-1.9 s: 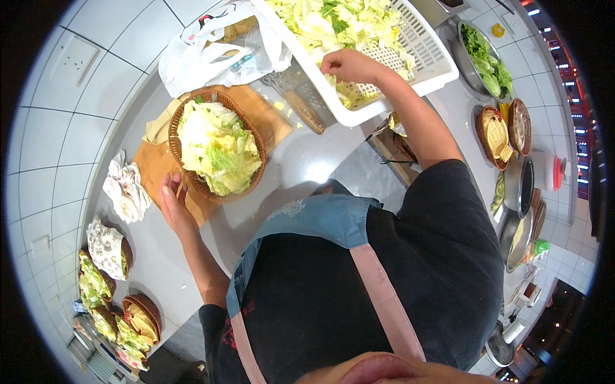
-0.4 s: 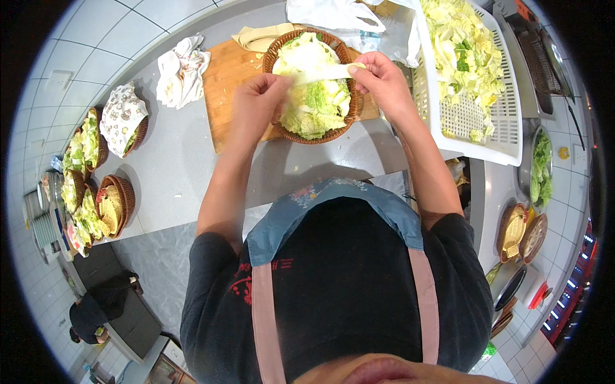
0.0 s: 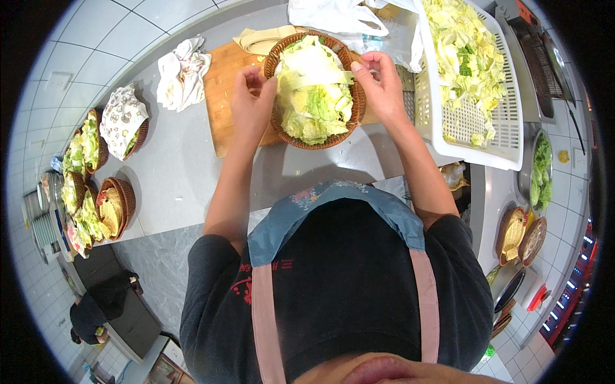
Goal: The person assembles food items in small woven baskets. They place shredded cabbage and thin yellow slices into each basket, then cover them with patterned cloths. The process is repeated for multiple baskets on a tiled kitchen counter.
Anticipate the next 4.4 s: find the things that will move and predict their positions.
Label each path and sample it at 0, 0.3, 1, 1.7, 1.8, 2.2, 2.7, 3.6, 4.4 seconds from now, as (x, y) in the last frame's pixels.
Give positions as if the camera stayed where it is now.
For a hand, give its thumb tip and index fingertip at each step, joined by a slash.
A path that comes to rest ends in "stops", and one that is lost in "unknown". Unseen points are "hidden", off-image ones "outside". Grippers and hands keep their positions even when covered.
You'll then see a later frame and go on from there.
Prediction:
woven basket of cabbage: (314, 91) (312, 89) (244, 113) (228, 110) (228, 110) (233, 109) (250, 105) (248, 111) (238, 106)
thin yellow slice: hidden hidden hidden hidden hidden hidden (261, 46) (264, 41) (242, 137)
pile of thin yellow slices: (263, 39) (263, 39) (263, 39) (263, 39) (263, 39) (256, 40) (330, 48) (256, 60) (256, 60)
left hand: (276, 79)/(262, 70) (269, 75)/(258, 63) (192, 116)/(201, 105) (227, 109)/(216, 84) (229, 109)/(217, 85) (199, 113)/(187, 95) (210, 115)/(207, 101) (208, 126)/(202, 113) (250, 134)/(257, 124)
right hand: (352, 69)/(359, 61) (355, 69)/(355, 56) (272, 85)/(278, 68) (224, 93)/(233, 66) (224, 92)/(233, 66) (262, 36)/(261, 21) (360, 55)/(366, 51) (281, 46)/(286, 41) (284, 102)/(271, 86)

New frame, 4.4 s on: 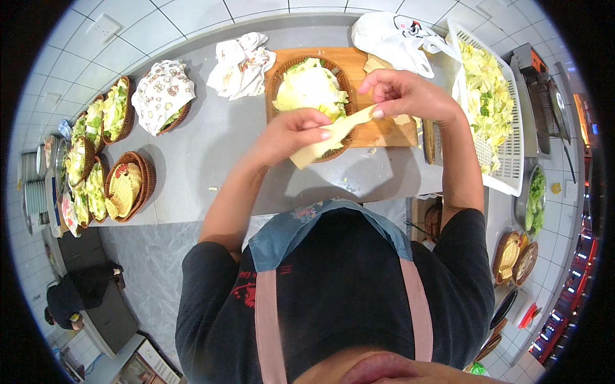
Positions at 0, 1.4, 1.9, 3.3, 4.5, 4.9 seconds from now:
thin yellow slice: (332, 132) (309, 82) stops
thin yellow slice: hidden hidden hidden (327, 147) (319, 99) (314, 98)
left hand: (327, 133)/(332, 127) (264, 86)/(267, 74) (275, 87)/(271, 76) (312, 143)/(315, 140) (271, 105)/(267, 96) (268, 96)/(264, 88)
right hand: (372, 113)/(360, 97) (347, 81)/(346, 77) (345, 87)/(348, 85) (356, 143)/(346, 131) (394, 94)/(400, 91) (398, 93)/(402, 92)

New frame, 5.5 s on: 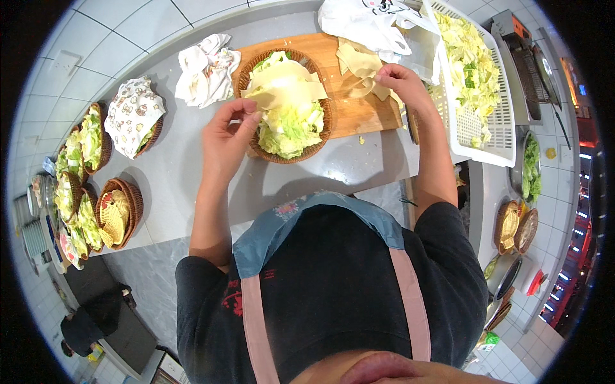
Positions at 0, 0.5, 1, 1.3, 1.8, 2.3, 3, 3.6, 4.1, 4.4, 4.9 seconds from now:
thin yellow slice: (371, 86) (333, 159) (285, 124) (286, 118) stops
thin yellow slice: hidden hidden hidden hidden hidden (374, 81) (370, 101) (382, 98) (315, 86) (305, 90) (303, 94)
left hand: (257, 116)/(256, 106) (322, 132)/(345, 147) (251, 130)/(253, 124) (249, 127)/(248, 121) (249, 126)/(246, 125) (248, 129)/(245, 124) (342, 111)/(343, 100) (377, 73)/(373, 64) (274, 45)/(277, 46) (269, 53)/(267, 43) (304, 66)/(306, 57)
right hand: (377, 78)/(379, 81) (349, 142)/(347, 137) (335, 115)/(327, 103) (331, 108)/(328, 100) (322, 107)/(324, 105) (374, 76)/(377, 75) (392, 80)/(389, 79) (370, 82)/(367, 56) (336, 109)/(329, 111) (327, 115)/(332, 129) (376, 112)/(386, 113)

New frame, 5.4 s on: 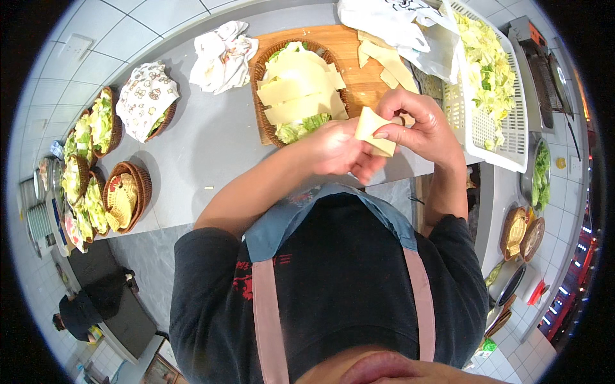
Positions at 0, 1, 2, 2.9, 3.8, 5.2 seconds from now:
thin yellow slice: (375, 132) (301, 102) (301, 102) hidden hidden hidden
thin yellow slice: hidden hidden (405, 80) (327, 98) (311, 95) (311, 95)
thin yellow slice: hidden hidden hidden hidden (399, 77) (372, 126)
left hand: (371, 126)/(392, 145) (261, 71)/(255, 66) (282, 61)/(285, 55) (307, 137)/(299, 125) (299, 123)/(292, 123) (352, 125)/(359, 128)
right hand: (376, 131)/(388, 122) (348, 92)/(357, 89) (413, 76)/(414, 80) (348, 51)/(341, 45) (399, 76)/(403, 77) (388, 117)/(376, 101)

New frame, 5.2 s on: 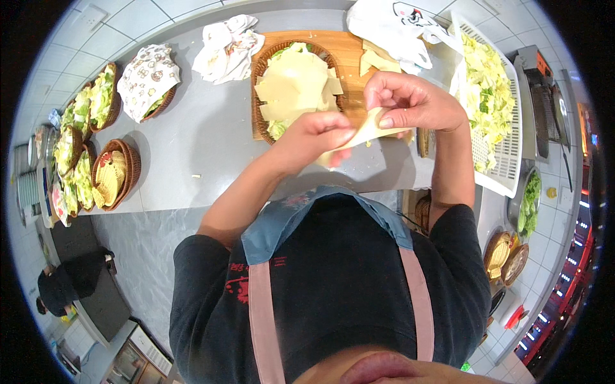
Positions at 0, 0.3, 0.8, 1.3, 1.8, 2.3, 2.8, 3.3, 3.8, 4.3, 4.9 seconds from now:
thin yellow slice: (363, 132) (314, 98) (281, 85) (278, 91) (278, 91) (278, 91) (278, 91) hidden hidden hidden hidden
thin yellow slice: hidden hidden hidden (401, 89) (401, 89) (403, 87) (378, 127) (324, 75) (304, 88) (298, 91) (298, 91)
white cloth with faint print: (226, 56) (226, 56) (226, 56) (226, 56) (226, 56) (226, 56) (226, 56) (226, 56) (226, 56) (221, 52) (164, 56)
left hand: (344, 129)/(351, 134) (284, 132)/(283, 119) (267, 120)/(261, 115) (266, 126)/(262, 118) (262, 117)/(257, 112) (344, 169)/(346, 161) (344, 109)/(366, 109) (287, 40)/(288, 36) (279, 51)/(273, 47) (229, 67)/(223, 68) (144, 24)/(148, 19)
right hand: (380, 125)/(370, 108) (353, 64)/(340, 55) (293, 41)/(293, 32) (395, 81)/(399, 80) (400, 86)/(404, 87) (409, 83)/(415, 90) (391, 132)/(388, 128) (357, 105)/(350, 94) (335, 123)/(338, 137) (367, 140)/(371, 147) (362, 110)/(364, 112)

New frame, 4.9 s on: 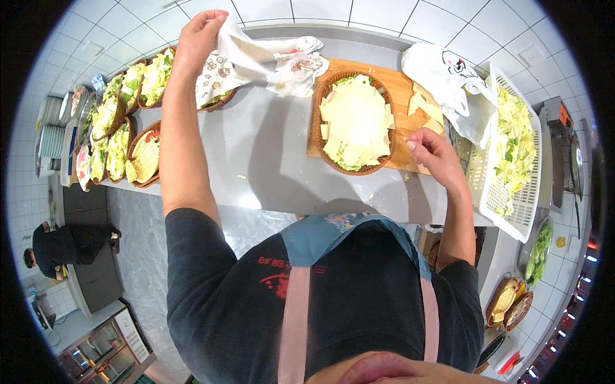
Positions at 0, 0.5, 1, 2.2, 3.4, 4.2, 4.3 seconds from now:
white cloth with faint print: (252, 55) (269, 112) stops
colorful cartoon-print cloth: (302, 69) (304, 62) (302, 40) (298, 47) (343, 31) (350, 117) (352, 118)
left hand: (229, 18)/(231, 15) (305, 65)/(299, 65) outside outside outside (310, 88)/(311, 93) (309, 108)/(314, 109)
right hand: (409, 145)/(410, 147) (410, 168)/(410, 167) (350, 70)/(355, 42) (349, 10)/(331, 7) outside/(439, 4) (401, 88)/(403, 88) (408, 105)/(404, 108)

